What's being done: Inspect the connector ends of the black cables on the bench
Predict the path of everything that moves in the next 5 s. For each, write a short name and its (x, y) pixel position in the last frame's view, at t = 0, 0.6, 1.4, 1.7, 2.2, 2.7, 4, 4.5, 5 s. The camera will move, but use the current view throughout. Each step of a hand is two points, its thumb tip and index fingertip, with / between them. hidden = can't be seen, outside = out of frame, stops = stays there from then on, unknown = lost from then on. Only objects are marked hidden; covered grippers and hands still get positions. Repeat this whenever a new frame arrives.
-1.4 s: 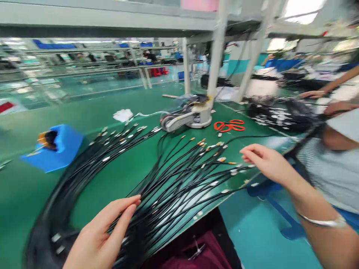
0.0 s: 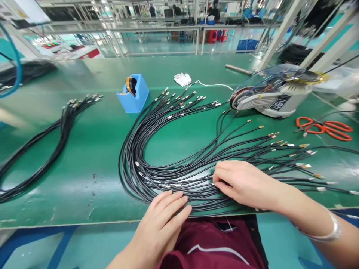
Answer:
black cable with metal connector: hidden hidden (175, 190) (176, 189) (309, 138) (342, 136) outside outside outside
left hand: (176, 217)/(191, 211) (168, 205)/(174, 197) (168, 191)/(175, 189) (168, 189)/(175, 188) unknown
right hand: (215, 182)/(217, 186) (179, 186)/(184, 189) (179, 187)/(181, 187) (186, 186)/(185, 190) (338, 143)/(326, 142) outside/(344, 139) outside outside outside

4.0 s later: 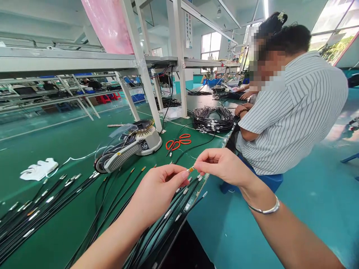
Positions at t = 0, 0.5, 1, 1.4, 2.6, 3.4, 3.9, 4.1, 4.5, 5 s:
black cable with metal connector: (191, 170) (193, 172) (193, 174) (193, 176) (194, 181) hidden hidden hidden hidden hidden
left hand: (191, 171)/(191, 183) (193, 174)/(190, 187) (195, 175)/(193, 189) (195, 178)/(194, 188) (196, 182)/(193, 198) (160, 248)/(166, 223) unknown
right hand: (194, 166)/(197, 169) (196, 168)/(199, 171) (196, 168)/(199, 171) (197, 172)/(200, 176) (198, 179)/(200, 182) unknown

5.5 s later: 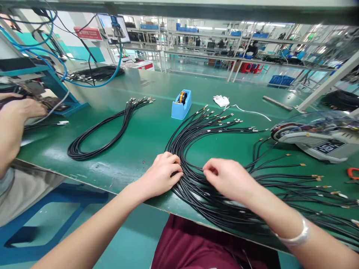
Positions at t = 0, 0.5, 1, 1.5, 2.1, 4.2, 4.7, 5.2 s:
black cable with amber-taped connector: hidden hidden hidden hidden hidden (251, 175) (353, 174) outside
left hand: (182, 172)/(182, 177) (175, 168)/(180, 175) (180, 167)/(181, 170) (181, 161)/(183, 163) (199, 182)/(196, 185) unknown
right hand: (207, 170)/(204, 173) (185, 177)/(185, 179) (186, 170)/(184, 171) (224, 171)/(223, 175) (262, 194)/(257, 197) (254, 176)/(248, 176) outside/(351, 177) outside

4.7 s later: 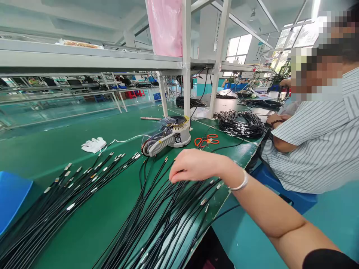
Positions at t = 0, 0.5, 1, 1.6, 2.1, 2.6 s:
black cable with amber-taped connector: (170, 183) (215, 161) (239, 161) (246, 166) (245, 168) (237, 172)
right hand: (173, 178)/(173, 183) (217, 160)/(216, 159) (248, 153)/(242, 155) (249, 163)/(250, 168) (248, 165)/(250, 171) (241, 168)/(242, 173)

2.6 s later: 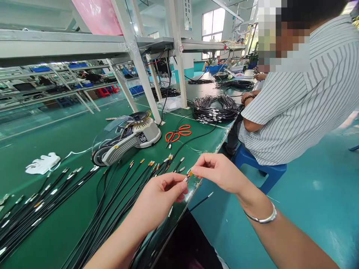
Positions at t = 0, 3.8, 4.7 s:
left hand: (190, 183)/(191, 187) outside unknown
right hand: (192, 170)/(196, 174) outside outside

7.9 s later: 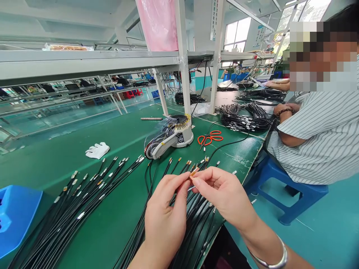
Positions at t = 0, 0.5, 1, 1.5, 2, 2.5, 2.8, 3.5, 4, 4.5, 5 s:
black cable with amber-taped connector: (191, 177) (188, 178) (190, 180) (190, 180) (191, 183) (192, 180) (185, 173) (206, 171) (216, 176) (211, 186) (238, 188)
thin white twist tie: (191, 187) hidden hidden hidden hidden (203, 183) (217, 128) (188, 149) stops
left hand: (188, 184)/(194, 178) (191, 181)/(186, 183) (187, 180)/(187, 187) (190, 183)/(193, 192) (193, 187)/(191, 208) (193, 184)/(198, 194) (185, 174)/(188, 173) (185, 188)/(184, 175) (175, 228)/(177, 227) (191, 215)/(187, 219) (226, 207)/(219, 208)
right hand: (193, 181)/(195, 185) (191, 184)/(190, 187) (192, 182)/(195, 186) (191, 180)/(196, 185) (192, 184)/(196, 190) (196, 165)/(192, 170) (216, 126)/(212, 128) (207, 165)/(208, 167) (231, 165)/(228, 163) (245, 154)/(242, 153) (258, 167)/(256, 168)

